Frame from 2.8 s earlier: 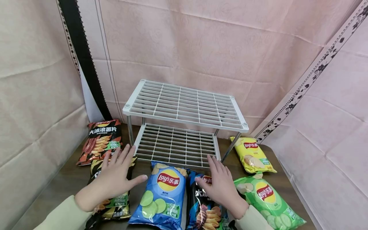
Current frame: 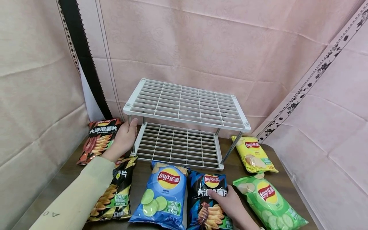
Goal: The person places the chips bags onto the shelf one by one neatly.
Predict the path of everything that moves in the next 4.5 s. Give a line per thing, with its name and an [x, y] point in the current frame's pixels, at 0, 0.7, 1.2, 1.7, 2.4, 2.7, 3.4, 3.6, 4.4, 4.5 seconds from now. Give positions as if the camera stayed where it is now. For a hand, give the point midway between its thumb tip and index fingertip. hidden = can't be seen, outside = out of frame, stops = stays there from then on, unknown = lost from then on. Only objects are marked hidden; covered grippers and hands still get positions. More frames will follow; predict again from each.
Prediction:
dark blue and black Lay's wavy chips bag: [209, 201] [211, 199] [214, 195] [212, 184] [195, 157] [193, 148] [189, 143] [189, 143] [182, 142] [176, 142]
right hand: [214, 188] [216, 185] [221, 178] [219, 168] [203, 144] [204, 135] [199, 130] [199, 133] [190, 140] [185, 139]

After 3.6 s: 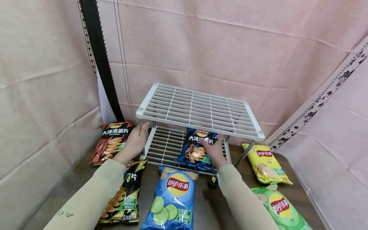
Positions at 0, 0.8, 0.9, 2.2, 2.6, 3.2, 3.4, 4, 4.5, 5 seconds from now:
dark blue and black Lay's wavy chips bag: [198, 148] [192, 147] [186, 147] [167, 143] stops
right hand: [209, 138] [200, 145] [195, 144] [177, 142] [182, 143] [191, 155] [192, 161] [192, 176] [186, 186] [184, 187]

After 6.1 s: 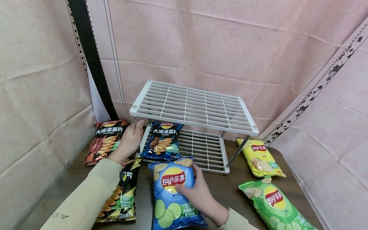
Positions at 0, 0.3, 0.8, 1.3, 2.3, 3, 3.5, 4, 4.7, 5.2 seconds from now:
blue Lay's lime chips bag: [175, 194] [181, 187] [196, 162] [198, 148] [196, 146] [196, 148] [193, 147] stops
right hand: [183, 173] [190, 165] [207, 146] [211, 134] [205, 134] [202, 139] stops

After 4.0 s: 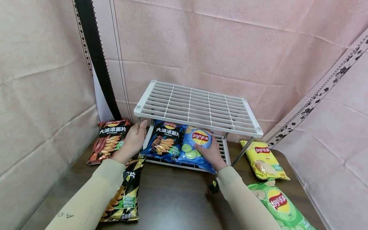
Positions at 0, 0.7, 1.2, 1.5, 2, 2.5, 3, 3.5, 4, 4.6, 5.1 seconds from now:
green Lay's cucumber chips bag: [282, 208] [282, 208] [282, 208] [282, 208] [282, 208] [282, 208] [282, 208] [277, 209] [277, 208] [274, 208] [262, 200]
right hand: [203, 139] [202, 139] [203, 141] [206, 147] [217, 165] [240, 175] [265, 178] [274, 191] [274, 195] [271, 192] [259, 185]

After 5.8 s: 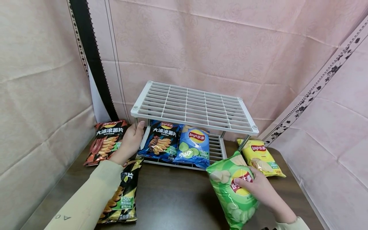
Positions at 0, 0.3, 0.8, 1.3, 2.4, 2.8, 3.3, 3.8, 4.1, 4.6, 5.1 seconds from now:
green Lay's cucumber chips bag: [236, 188] [227, 185] [216, 169] [210, 153] [210, 144] stops
right hand: [236, 174] [230, 168] [220, 155] [214, 139] [219, 127] [215, 133] [215, 140] [215, 138] [214, 138] [214, 139] [218, 152]

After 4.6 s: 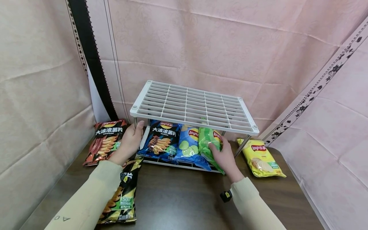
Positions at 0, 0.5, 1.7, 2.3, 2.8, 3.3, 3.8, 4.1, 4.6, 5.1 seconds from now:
yellow Lay's chips bag: [260, 158] [260, 158] [260, 158] [260, 158] [259, 158] [259, 158] [255, 161] [254, 168] stops
right hand: [214, 139] [218, 152] [250, 162] [259, 159] [264, 154] [257, 158] [257, 161] [255, 167] [262, 165] [263, 167]

